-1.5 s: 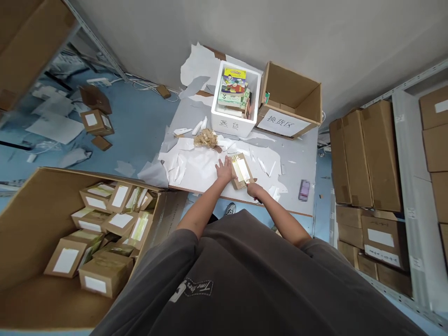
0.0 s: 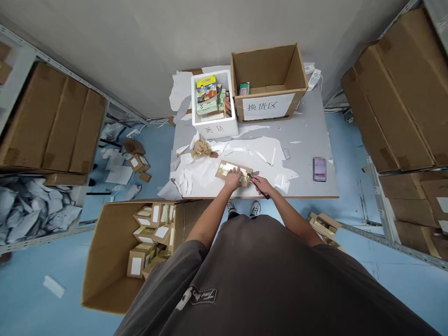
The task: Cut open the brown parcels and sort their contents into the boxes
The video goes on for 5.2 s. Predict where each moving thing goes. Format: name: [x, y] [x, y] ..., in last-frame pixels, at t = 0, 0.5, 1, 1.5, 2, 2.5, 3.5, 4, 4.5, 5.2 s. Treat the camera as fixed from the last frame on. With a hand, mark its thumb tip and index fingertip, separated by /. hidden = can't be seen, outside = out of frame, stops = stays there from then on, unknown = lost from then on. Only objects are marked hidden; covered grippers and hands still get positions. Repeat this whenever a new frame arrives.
red and black utility knife: [259, 186] [258, 186] [261, 189] [265, 191] [261, 183] [264, 177] [259, 177] [257, 177] [259, 184] [258, 185]
left hand: [239, 186]/[242, 177] [241, 187]/[242, 174] [242, 188]/[243, 173] [244, 180]/[240, 165] [241, 176]/[240, 165] [239, 178]/[239, 167] [240, 189]/[236, 177] [237, 189]/[244, 183] [240, 189]/[241, 177] unknown
right hand: [253, 179]/[253, 184] [253, 180]/[254, 185] [255, 183]/[254, 188] [260, 184]/[259, 189] [254, 183]/[256, 181] [265, 177]/[267, 176] unknown

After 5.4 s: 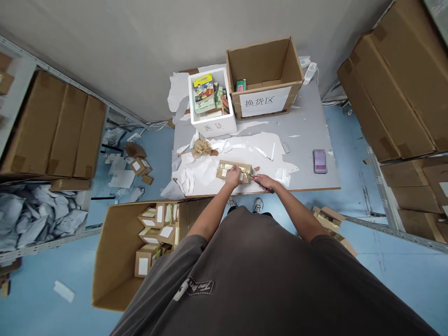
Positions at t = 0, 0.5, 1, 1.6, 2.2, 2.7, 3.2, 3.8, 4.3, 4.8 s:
small brown cardboard parcel: [234, 172] [233, 172] [234, 172] [235, 176] [237, 177] [234, 178] [235, 179] [235, 178] [235, 175] [212, 173]
red and black utility knife: [262, 183] [263, 189] [259, 181] [257, 177] [263, 181] [269, 180] [270, 177] stops
left hand: [241, 184]/[240, 169] [242, 176]/[239, 162] [241, 171]/[238, 162] [243, 173]/[240, 167] [244, 176]/[241, 170] [239, 174]/[239, 169] [239, 174]/[238, 170] [239, 175]/[238, 170] [234, 174]/[235, 168] [203, 175]/[198, 165]
right hand: [249, 179]/[254, 182] [257, 182]/[259, 186] [256, 181]/[256, 180] [255, 178]/[257, 175] [260, 180]/[263, 178] [269, 180]/[270, 178] unknown

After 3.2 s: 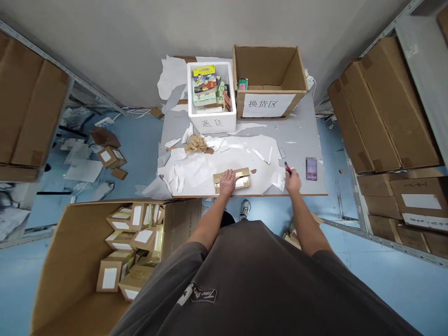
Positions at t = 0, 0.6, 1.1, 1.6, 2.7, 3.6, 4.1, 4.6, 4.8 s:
small brown cardboard parcel: [232, 181] [232, 181] [232, 177] [208, 174] [211, 175] [212, 172] [211, 174] [209, 173] [207, 173]
left hand: [236, 176]/[236, 171] [237, 177]/[235, 172] [231, 176]/[233, 170] [198, 176]/[192, 163] [211, 191]/[209, 179] [213, 195]/[219, 187] [218, 191]/[215, 183] [217, 189]/[203, 174] [217, 187]/[202, 172]

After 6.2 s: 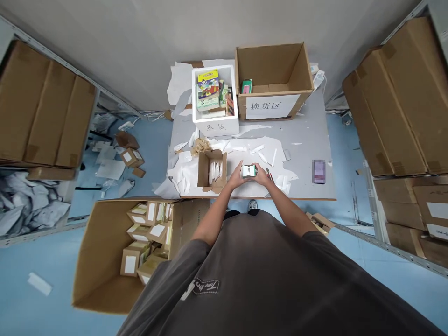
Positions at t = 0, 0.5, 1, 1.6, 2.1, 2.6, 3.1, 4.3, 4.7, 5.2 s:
green and pink product box: [249, 172] [250, 172] [249, 173] [248, 173] [248, 174] [248, 175] [249, 184] [250, 192] stops
pale green tumbler with lid: hidden hidden hidden [248, 171] [248, 172] [247, 173] [251, 163] [253, 145] [252, 145] [255, 151]
left hand: [250, 178]/[246, 161] [245, 171]/[244, 167] [248, 180]/[245, 166] [251, 181]/[246, 167] [251, 182]/[248, 168] [252, 182]/[247, 169] [253, 177]/[240, 153] [263, 177]/[240, 135] [263, 176]/[239, 137] [263, 183]/[243, 139]
right hand: [246, 176]/[250, 165] [247, 178]/[250, 168] [248, 180]/[248, 166] [255, 173]/[254, 169] [247, 179]/[249, 172] [250, 180]/[249, 172] [253, 163]/[257, 152] [248, 176]/[253, 131] [243, 176]/[258, 128] [250, 178]/[259, 129]

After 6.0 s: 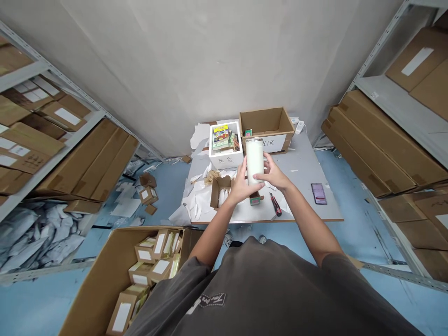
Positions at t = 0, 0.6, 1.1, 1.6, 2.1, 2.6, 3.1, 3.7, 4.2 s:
pale green tumbler with lid: [255, 161] [258, 165] [257, 175] [262, 175] [257, 182] [254, 191] [254, 194] hidden hidden
left hand: [265, 183]/[247, 154] [264, 185]/[249, 156] [263, 190]/[254, 163] [255, 194]/[250, 177] [256, 201]/[252, 190] [255, 200]/[251, 190] [253, 201]/[249, 188] [253, 196]/[251, 189] [257, 203]/[251, 192]
right hand: [252, 177]/[258, 150] [252, 178]/[258, 155] [260, 172]/[261, 150] [258, 171]/[261, 160] [254, 179]/[258, 170] [251, 193]/[252, 185] [258, 196]/[259, 187] [258, 202]/[256, 194] [258, 203]/[257, 191]

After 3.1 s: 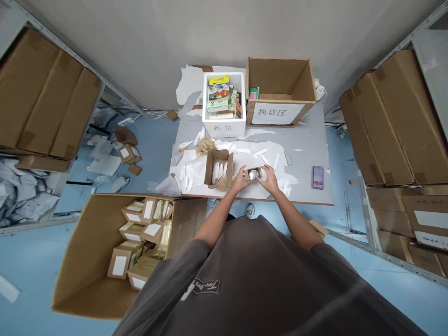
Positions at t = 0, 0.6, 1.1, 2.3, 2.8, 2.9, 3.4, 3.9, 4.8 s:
small brown cardboard parcel: [219, 169] [219, 169] [219, 169] [219, 169] [219, 169] [219, 169] [219, 169] [214, 176] [290, 187]
green and pink product box: [253, 175] [251, 174] [251, 178] [265, 89] stops
right hand: [256, 178]/[259, 168] [255, 183]/[254, 174] [254, 182]/[254, 170] [259, 91]/[269, 82] [267, 64]/[271, 62] [267, 65]/[271, 60] [232, 122]/[234, 109] [224, 195]/[225, 182] [286, 217]/[289, 213]

